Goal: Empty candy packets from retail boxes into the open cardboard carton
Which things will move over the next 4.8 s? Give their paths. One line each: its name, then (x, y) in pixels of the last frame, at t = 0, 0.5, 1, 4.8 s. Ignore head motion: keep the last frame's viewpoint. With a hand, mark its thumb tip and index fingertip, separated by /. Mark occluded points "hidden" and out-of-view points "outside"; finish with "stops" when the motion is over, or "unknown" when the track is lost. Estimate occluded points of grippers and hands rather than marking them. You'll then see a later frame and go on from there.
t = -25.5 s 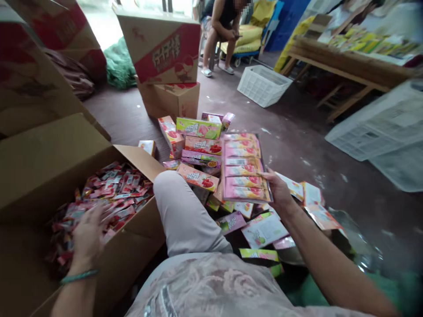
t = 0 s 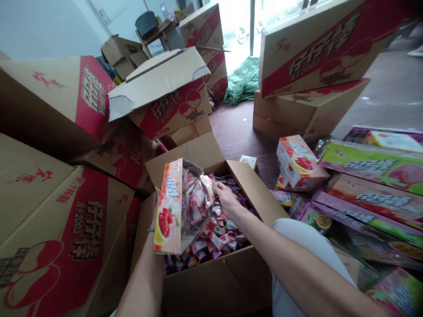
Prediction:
orange grapefruit candy retail box: (177, 206) (173, 190) (226, 168) hidden
bunch of pink candy packets: (196, 199) (196, 208) (211, 228) hidden
right hand: (208, 182)/(214, 190) (208, 184)/(211, 187) (243, 153)/(242, 160) unknown

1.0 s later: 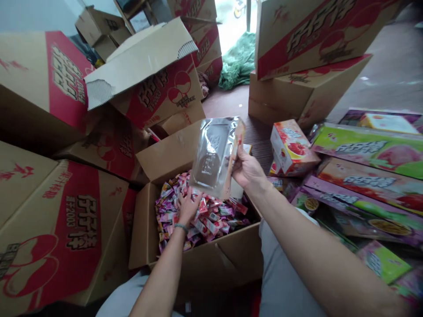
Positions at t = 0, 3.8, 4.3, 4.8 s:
peach and red pomegranate candy retail box: hidden hidden (176, 192) (173, 176)

